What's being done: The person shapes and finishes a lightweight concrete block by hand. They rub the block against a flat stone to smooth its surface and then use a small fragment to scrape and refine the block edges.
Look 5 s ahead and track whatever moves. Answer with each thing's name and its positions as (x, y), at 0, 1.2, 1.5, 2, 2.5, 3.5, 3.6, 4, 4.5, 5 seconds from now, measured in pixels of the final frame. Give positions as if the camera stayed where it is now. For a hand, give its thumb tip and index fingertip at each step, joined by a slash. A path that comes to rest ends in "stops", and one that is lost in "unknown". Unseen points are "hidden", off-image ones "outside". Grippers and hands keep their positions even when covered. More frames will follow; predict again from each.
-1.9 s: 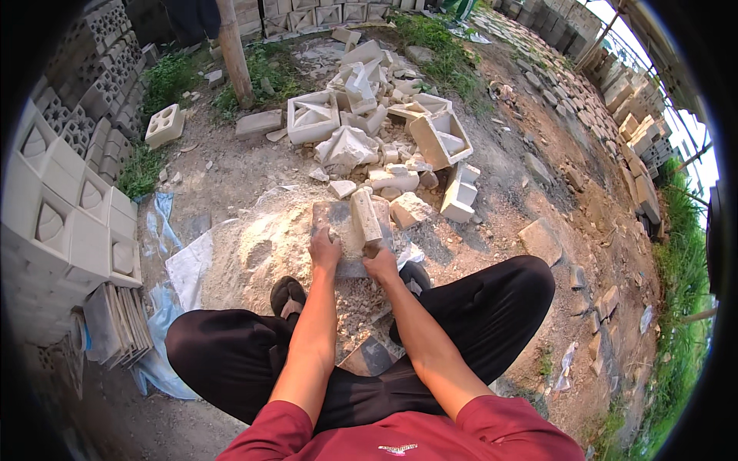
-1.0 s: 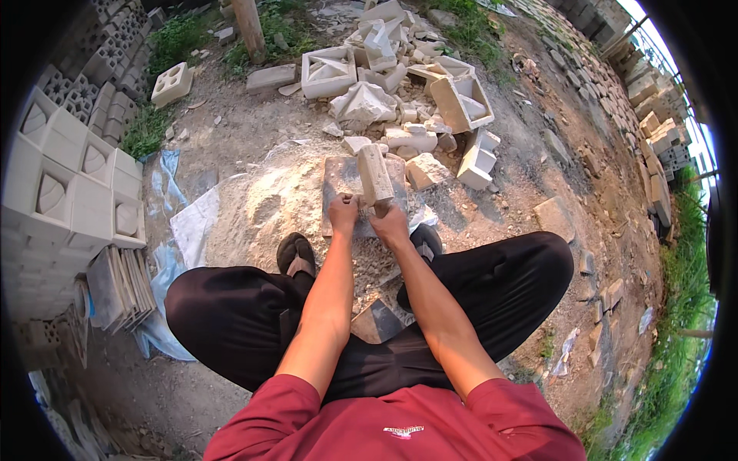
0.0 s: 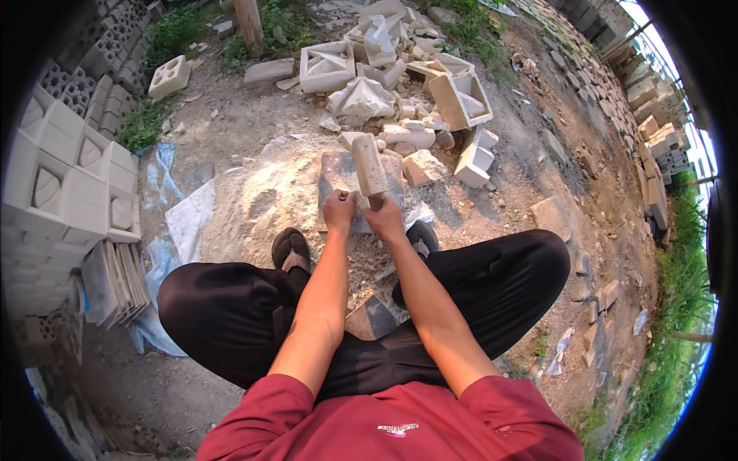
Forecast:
block-headed wooden mallet: (369, 167) (363, 169) (373, 148) (376, 145) (386, 139) (377, 147) (380, 145) (373, 162) (370, 171) (364, 176)
right hand: (366, 207)/(380, 201) (364, 209)/(374, 203) (361, 190)/(372, 188) (360, 191)/(372, 186) (368, 187)/(379, 183) (367, 191)/(375, 190) (366, 192)/(374, 190) (369, 207)/(378, 200) (368, 209)/(378, 204) (364, 215)/(374, 208)

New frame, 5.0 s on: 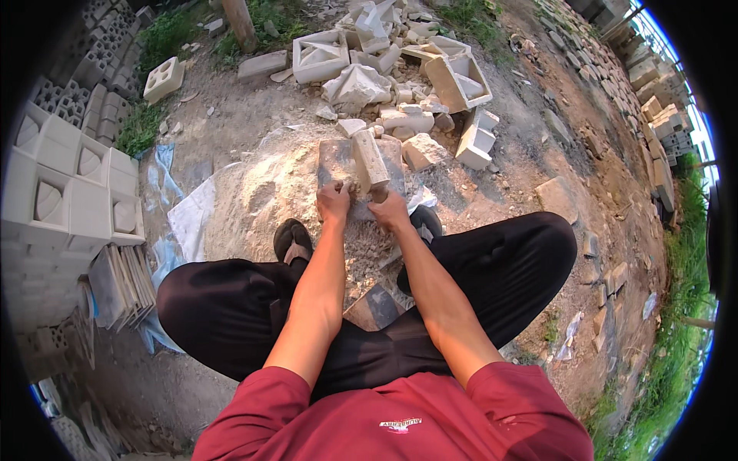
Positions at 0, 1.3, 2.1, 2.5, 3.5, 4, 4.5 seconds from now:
block-headed wooden mallet: (369, 161) (371, 141) (350, 177) (358, 142) (355, 139) (354, 146) (380, 150)
right hand: (370, 200)/(380, 193) (364, 186)/(379, 180) (357, 215)/(371, 206) (353, 190)/(368, 183) (355, 188)/(367, 187) (356, 192)/(369, 187) (373, 194)/(382, 199)

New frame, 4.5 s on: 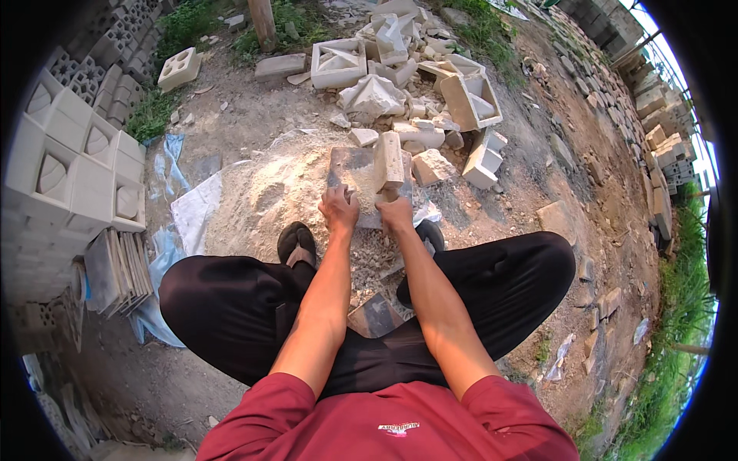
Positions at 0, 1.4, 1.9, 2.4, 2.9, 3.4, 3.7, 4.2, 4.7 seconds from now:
block-headed wooden mallet: (389, 163) (392, 168) (378, 163) (375, 161) (377, 171) (381, 172) (383, 148) (374, 159) (382, 156)
small concrete fragment: (349, 194) (356, 197) (360, 188) (356, 194) (360, 191) (365, 189) (361, 190) (348, 195) (349, 195)
left hand: (354, 195)/(344, 186) (352, 187)/(345, 187) (364, 194)/(358, 177) (361, 197)/(355, 183) (365, 195)/(360, 183) (365, 194)/(361, 181) (365, 194)/(361, 182) (354, 197)/(346, 184) (353, 199)/(347, 188)
right hand: (378, 205)/(386, 210) (385, 209)/(394, 208) (374, 205)/(383, 202) (375, 203)/(384, 199) (378, 212)/(387, 208) (376, 214)/(386, 209) (375, 195)/(384, 193) (364, 205)/(375, 207) (364, 200)/(375, 201)

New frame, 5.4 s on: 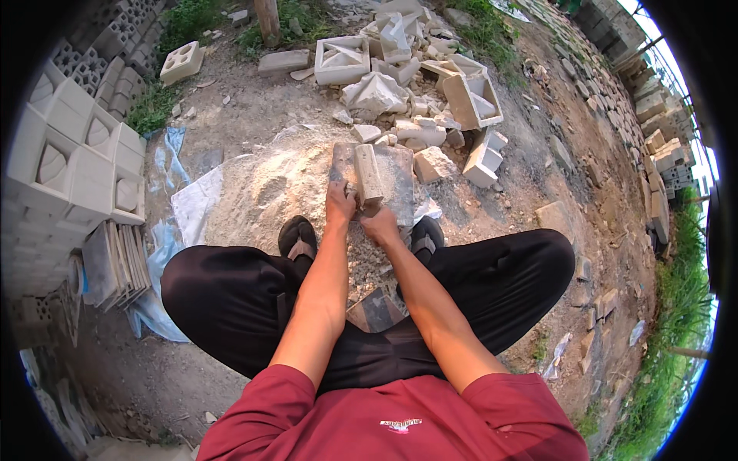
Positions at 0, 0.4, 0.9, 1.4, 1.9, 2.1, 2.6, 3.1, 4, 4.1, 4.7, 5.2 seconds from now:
block-headed wooden mallet: (368, 175) (376, 152) (387, 155) (383, 155) (375, 160) (386, 141) (376, 142) (371, 147) (376, 168) (371, 163) (379, 150) (372, 152)
left hand: (351, 191)/(342, 180) (345, 194)/(337, 184) (358, 191)/(353, 184) (357, 193)/(351, 185) (354, 195)/(350, 185) (356, 195)/(352, 185) (353, 192)/(345, 187) (343, 190)/(334, 186) (367, 197)/(356, 186) (357, 198)/(346, 186) (355, 198)/(350, 192) (356, 198)/(350, 193)
right hand: (358, 214)/(370, 213) (365, 197)/(377, 199) (376, 198)/(387, 199) (376, 197)/(385, 196) (376, 201)/(383, 201) (375, 187)/(385, 186) (363, 192)/(379, 189) (359, 192)/(372, 193) (373, 202)/(387, 201) (365, 197)/(378, 195) (373, 189)/(384, 185) (372, 192)/(385, 186)

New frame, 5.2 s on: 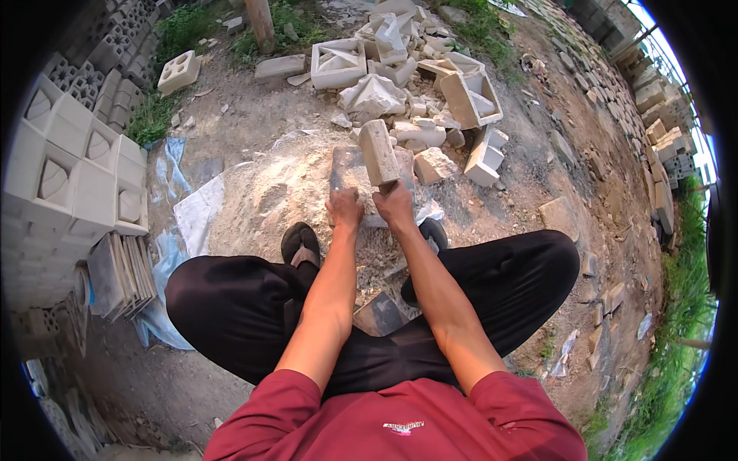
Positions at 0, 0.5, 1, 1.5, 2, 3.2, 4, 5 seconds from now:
block-headed wooden mallet: (378, 153) (378, 159) (375, 164) (371, 174) (375, 171) (373, 174) (365, 151) (370, 149)
right hand: (379, 194)/(393, 187) (380, 197)/(395, 190) (377, 204)/(394, 194) (377, 209)/(394, 200) (383, 208)/(394, 199) (384, 208)/(396, 200) (371, 194)/(385, 185) (371, 191)/(385, 183)

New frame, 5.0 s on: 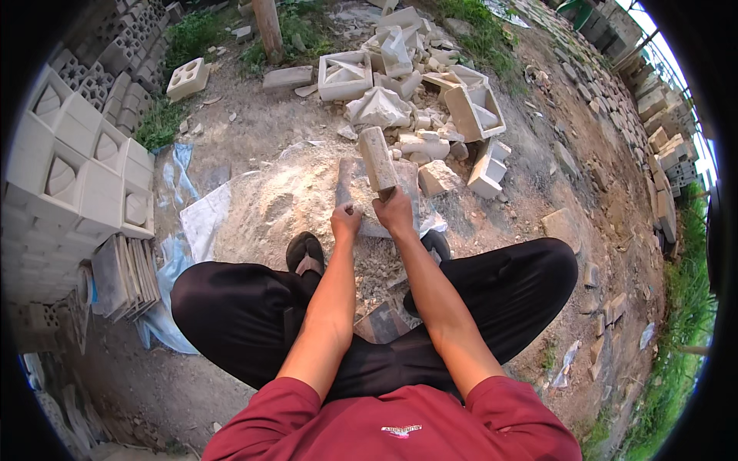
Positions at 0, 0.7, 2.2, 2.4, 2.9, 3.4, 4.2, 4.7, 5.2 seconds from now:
block-headed wooden mallet: (377, 160) (377, 182) (386, 154) (378, 181) (422, 189) (375, 181) (365, 163) (390, 168) (359, 183)
small concrete fragment: (351, 210) (356, 209) (362, 209) (353, 210) (358, 206) (355, 208) (334, 204) stops
left hand: (360, 207)/(351, 205) (364, 207)/(355, 205) (365, 208)/(357, 206) (361, 208)/(353, 206) (362, 208)/(355, 207) (362, 207)/(352, 206) (337, 203)/(331, 202) (340, 204)/(333, 203) (342, 208)/(332, 205)
right hand: (377, 202)/(391, 194) (383, 215)/(396, 206) (385, 197)/(398, 194) (385, 217)/(396, 212) (407, 220)/(422, 225) (375, 219)/(389, 214) (360, 204)/(372, 201) (389, 205)/(399, 203) (368, 219)/(380, 216)

